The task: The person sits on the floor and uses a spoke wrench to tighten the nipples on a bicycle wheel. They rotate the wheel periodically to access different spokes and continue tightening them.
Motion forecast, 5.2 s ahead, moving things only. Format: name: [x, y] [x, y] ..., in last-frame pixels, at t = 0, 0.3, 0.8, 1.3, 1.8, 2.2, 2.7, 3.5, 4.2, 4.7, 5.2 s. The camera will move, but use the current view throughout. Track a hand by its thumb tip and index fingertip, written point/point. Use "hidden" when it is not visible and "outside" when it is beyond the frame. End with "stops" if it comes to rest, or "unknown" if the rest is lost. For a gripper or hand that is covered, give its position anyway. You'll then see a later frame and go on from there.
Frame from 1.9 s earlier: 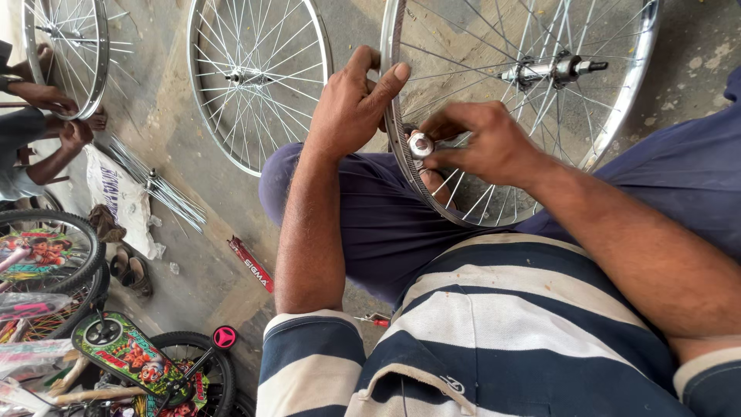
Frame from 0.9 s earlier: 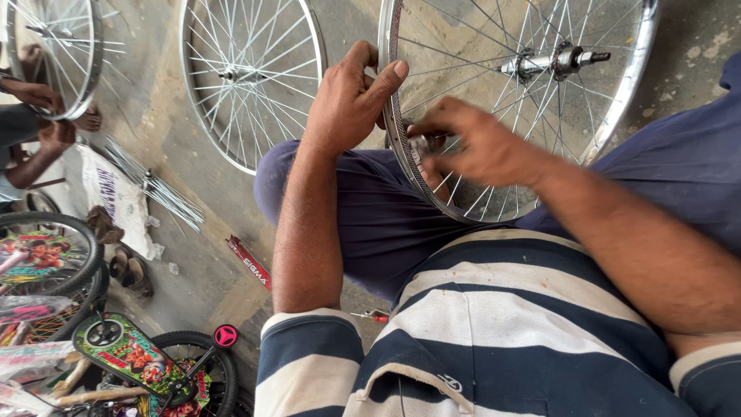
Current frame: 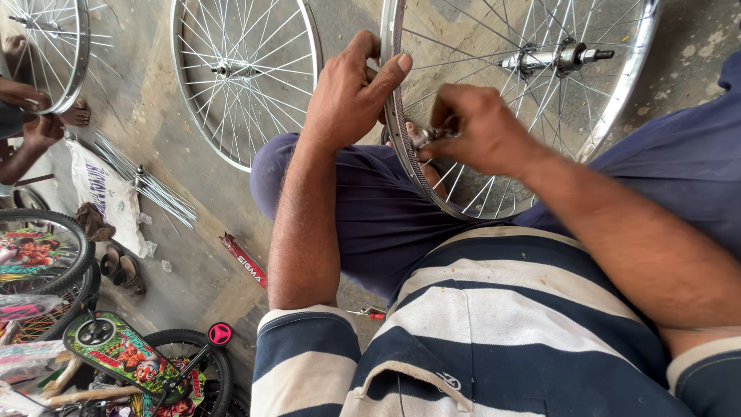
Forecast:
left hand: [408, 57]/[384, 65] [409, 59]/[385, 64] [408, 57]/[385, 66] [409, 58]/[384, 63] [412, 57]/[387, 65] [407, 58]/[383, 64] [410, 16]/outside [397, 51]/[373, 87] [401, 51]/[377, 88] stops
right hand: [421, 152]/[427, 128] [433, 159]/[427, 129] [414, 156]/[408, 132] [419, 153]/[426, 126] [422, 151]/[425, 133] [418, 153]/[420, 126] [421, 155]/[417, 142] [411, 153]/[408, 136] [417, 158]/[415, 138] [423, 152]/[421, 127] [422, 159]/[415, 130]

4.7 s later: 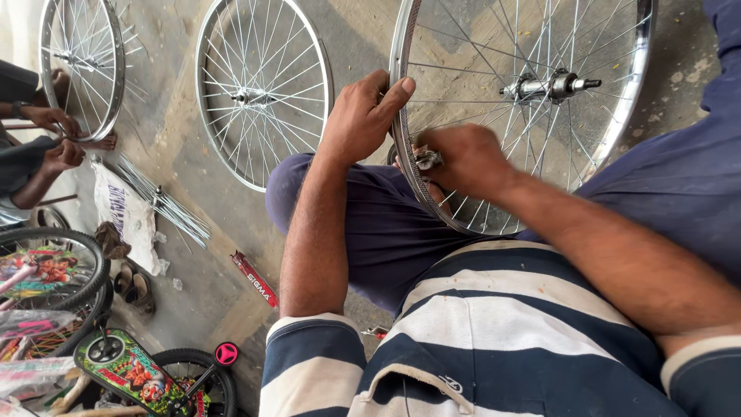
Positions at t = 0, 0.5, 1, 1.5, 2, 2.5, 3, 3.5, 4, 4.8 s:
small metal spoke wrench: [427, 159] [427, 159] [423, 158] [432, 156] [412, 152] [422, 154] [418, 155] [419, 155] [418, 156] [427, 156]
left hand: [409, 80]/[387, 111] [410, 82]/[389, 112] [411, 84]/[391, 112] [412, 56]/[386, 44] [402, 79]/[383, 114] [403, 79]/[383, 114] [405, 81]/[386, 114] stops
right hand: [428, 171]/[425, 148] [427, 177]/[419, 151] [428, 173]/[426, 160] [435, 173]/[437, 158] [421, 156]/[418, 153] [417, 171]/[413, 143] [425, 151]/[418, 147] [421, 170]/[424, 153] [423, 171]/[427, 155] [418, 169]/[423, 143]

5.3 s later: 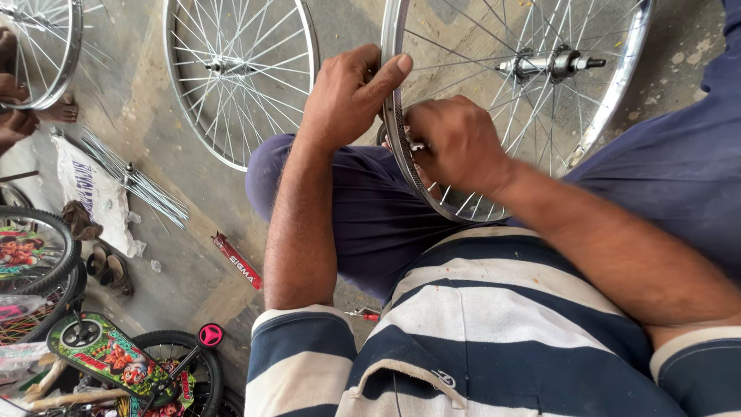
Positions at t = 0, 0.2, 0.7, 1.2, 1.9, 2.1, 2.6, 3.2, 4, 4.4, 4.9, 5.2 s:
small metal spoke wrench: [416, 144] [410, 136] [415, 133] [414, 141] [404, 134] [410, 137] [415, 138] [412, 138] [418, 135] [409, 136] [414, 130] [409, 137]
left hand: [407, 58]/[377, 91] [403, 58]/[375, 91] [405, 57]/[377, 91] outside [398, 66]/[367, 75] [402, 67]/[374, 74] [400, 66]/[374, 75] [404, 66]/[375, 77] [403, 67]/[376, 76] [402, 67]/[376, 75] [406, 28]/[384, 37] [404, 29]/[376, 32]
right hand: [413, 148]/[418, 130] [414, 153]/[419, 134] [415, 146]/[413, 123] [415, 161]/[417, 148] [408, 141]/[408, 132] [408, 148]/[409, 136] [415, 151]/[414, 124] [405, 157]/[408, 136] [409, 152]/[412, 130] [417, 150]/[421, 135] [411, 141]/[406, 121] [417, 150]/[417, 139]

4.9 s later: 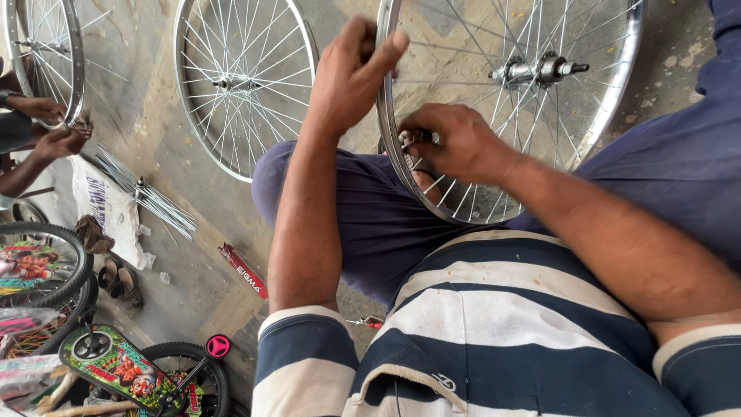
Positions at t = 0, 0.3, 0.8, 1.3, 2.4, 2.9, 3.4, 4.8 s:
small metal spoke wrench: [412, 138] [408, 144] [407, 139] [410, 142] [411, 141] [415, 143] [417, 145] [431, 114]
left hand: [402, 41]/[381, 50] [399, 42]/[373, 46] [392, 66]/[381, 100] [402, 63]/[379, 71] [404, 65]/[380, 70] [404, 65]/[381, 71] [407, 64]/[381, 72] [414, 46]/[395, 70]
right hand: [410, 148]/[404, 129] [416, 156]/[415, 146] [409, 138]/[410, 135] [407, 161]/[406, 139] [409, 160]/[418, 143] [409, 159]/[409, 129] [413, 157]/[412, 132] [425, 129]/[421, 104]

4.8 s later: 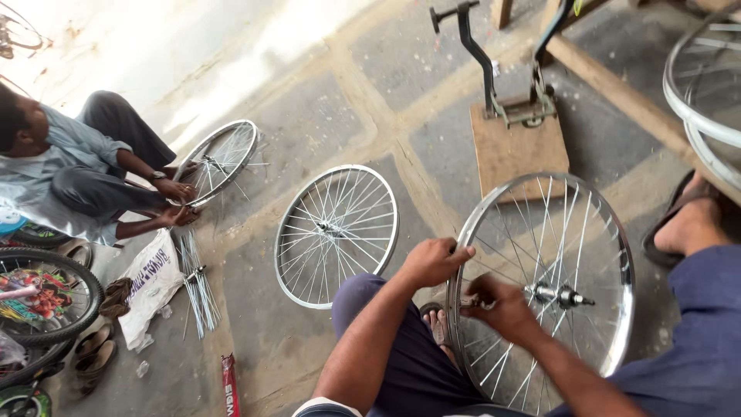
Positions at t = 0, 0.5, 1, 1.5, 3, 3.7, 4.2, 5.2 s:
small metal spoke wrench: [470, 301] [469, 300] [466, 302] [459, 307] [457, 310] [452, 310] [454, 307] [458, 316]
left hand: [472, 249]/[452, 261] [473, 250]/[454, 264] [474, 251]/[451, 262] [462, 252]/[439, 267] [463, 254]/[437, 269] [471, 229]/[457, 226] [453, 258]/[441, 248] [464, 247]/[449, 253]
right hand: [463, 311]/[464, 291] [464, 314]/[465, 289] [461, 315]/[460, 293] [450, 320]/[454, 300] [453, 322]/[455, 298] [455, 325]/[458, 314] [456, 315]/[460, 309] [462, 317]/[462, 308]

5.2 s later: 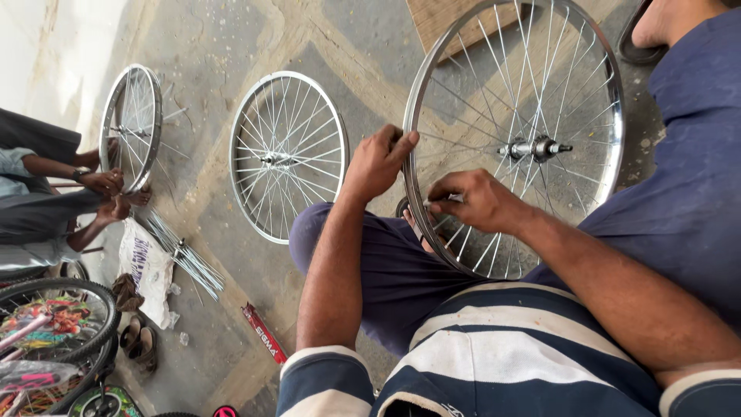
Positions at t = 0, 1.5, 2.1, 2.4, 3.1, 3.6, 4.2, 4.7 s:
silver spoked bicycle wheel: [527, 149] [536, 156] [525, 162] [502, 157] [456, 139] [523, 133] [486, 135] [514, 136]
small metal spoke wrench: [430, 207] [447, 153] [471, 145] [501, 115] outside outside [441, 147] [428, 162]
left hand: [414, 133]/[403, 144] [440, 138]/[425, 155] [470, 133]/[437, 133] [495, 121]/[461, 116] [449, 111]/[409, 62] [481, 176]/[459, 106] [386, 194]/[401, 186] [410, 238]/[421, 242]
right hand: [433, 207]/[432, 198] [451, 168]/[444, 163] [471, 154]/[466, 138] [500, 131]/[503, 110] outside [622, 21]/outside [446, 161]/[451, 149] [431, 181]/[434, 164]

